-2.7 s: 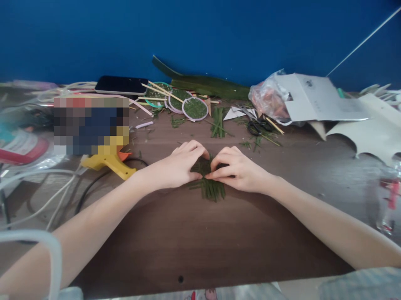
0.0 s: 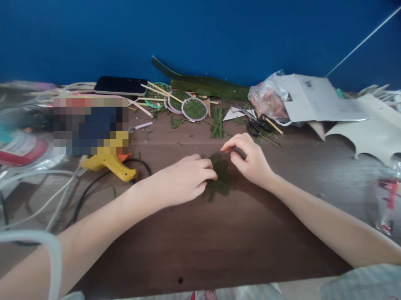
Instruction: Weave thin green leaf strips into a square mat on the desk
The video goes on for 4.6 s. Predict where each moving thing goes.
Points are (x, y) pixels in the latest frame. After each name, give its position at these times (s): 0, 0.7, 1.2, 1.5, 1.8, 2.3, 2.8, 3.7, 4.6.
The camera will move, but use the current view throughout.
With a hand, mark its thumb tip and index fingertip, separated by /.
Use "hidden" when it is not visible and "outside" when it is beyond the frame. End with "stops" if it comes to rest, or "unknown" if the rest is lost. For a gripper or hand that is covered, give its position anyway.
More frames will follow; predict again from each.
left hand: (206, 181)/(213, 186) (203, 174)/(199, 164) (201, 173)/(198, 165) (201, 172)/(198, 164) (201, 172)/(200, 165) (200, 172)/(199, 165) (201, 172)/(200, 165) (201, 175)/(199, 169) (200, 174)/(201, 169)
right hand: (236, 154)/(224, 155) (214, 171)/(215, 165) (215, 170)/(216, 166) (215, 170)/(216, 165) (215, 170)/(216, 166) (218, 169)/(218, 165) (221, 167)/(220, 167) (215, 172)/(214, 169) (215, 171)/(214, 169)

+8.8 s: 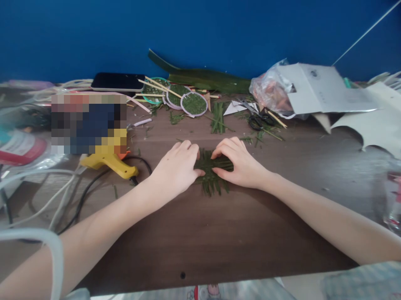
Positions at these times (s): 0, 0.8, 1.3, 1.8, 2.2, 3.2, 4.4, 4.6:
left hand: (200, 171)/(194, 162) (201, 171)/(194, 162) (200, 167)/(195, 160) (198, 170)/(215, 179) (204, 174)/(207, 170) (200, 166)/(197, 160) (202, 163)/(203, 158) (202, 163)/(203, 158)
right hand: (216, 168)/(216, 162) (216, 167)/(217, 161) (223, 158)/(220, 157) (236, 147)/(226, 148) (235, 147)/(227, 151) (218, 158)/(216, 158) (215, 163)/(218, 156) (215, 163)/(218, 156)

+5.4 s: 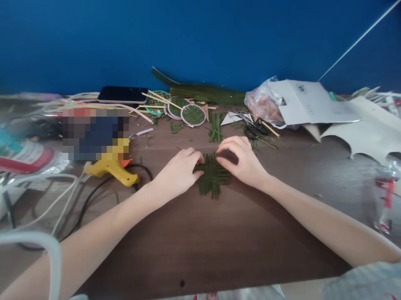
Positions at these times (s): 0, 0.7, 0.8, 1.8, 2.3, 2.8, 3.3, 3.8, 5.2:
woven green leaf mat: (211, 174) (211, 181) (211, 181) (210, 178) (210, 179) (210, 181) stops
thin green leaf strip: hidden (224, 140) (227, 144) (219, 148) (217, 155) (211, 167) stops
left hand: (200, 172)/(201, 167) (199, 176)/(205, 170) (200, 176)/(205, 170) (198, 172)/(196, 158) (198, 172)/(196, 160) (198, 172)/(199, 161) (198, 172)/(202, 160) (197, 173)/(207, 164) (200, 166)/(200, 172)
right hand: (219, 159)/(220, 155) (233, 147)/(228, 147) (234, 147)/(231, 148) (227, 150)/(230, 156) (226, 154)/(229, 159) (222, 166)/(225, 171) (223, 168)/(227, 172) (223, 169)/(228, 172) (214, 167)/(210, 163)

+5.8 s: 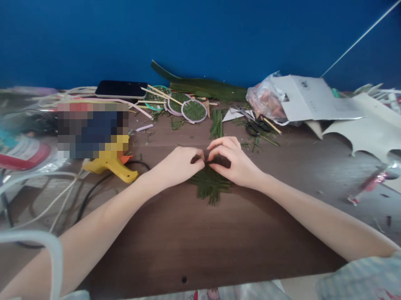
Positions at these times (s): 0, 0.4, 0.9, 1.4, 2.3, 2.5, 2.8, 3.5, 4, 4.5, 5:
left hand: (201, 162)/(202, 168) (203, 162)/(203, 168) (203, 168)/(207, 167) (204, 171)/(206, 159) (205, 171)/(211, 162) (205, 171)/(210, 163) (213, 167)/(208, 167) (207, 164)/(209, 169) (207, 165)/(210, 169) (208, 164)/(208, 168) (204, 168)/(212, 168)
right hand: (213, 164)/(212, 163) (211, 165)/(213, 168) (215, 161)/(215, 161) (221, 155)/(228, 156) (221, 163)/(231, 165) (220, 160)/(230, 164) (214, 157)/(217, 163) (217, 161)/(217, 160) (217, 163)/(218, 162) (214, 166)/(219, 167) (220, 156)/(225, 155)

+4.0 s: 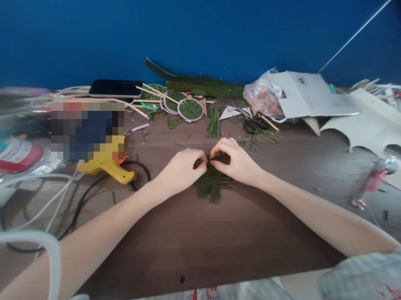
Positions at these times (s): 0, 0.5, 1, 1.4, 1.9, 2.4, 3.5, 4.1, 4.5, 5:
right hand: (213, 162)/(215, 161) (211, 165)/(215, 166) (217, 155)/(222, 154) (217, 159)/(218, 159) (218, 162)/(219, 161) (216, 156)/(217, 152) (215, 164)/(218, 165) (220, 153)/(226, 157) (219, 161)/(229, 160) (223, 162)/(230, 162)

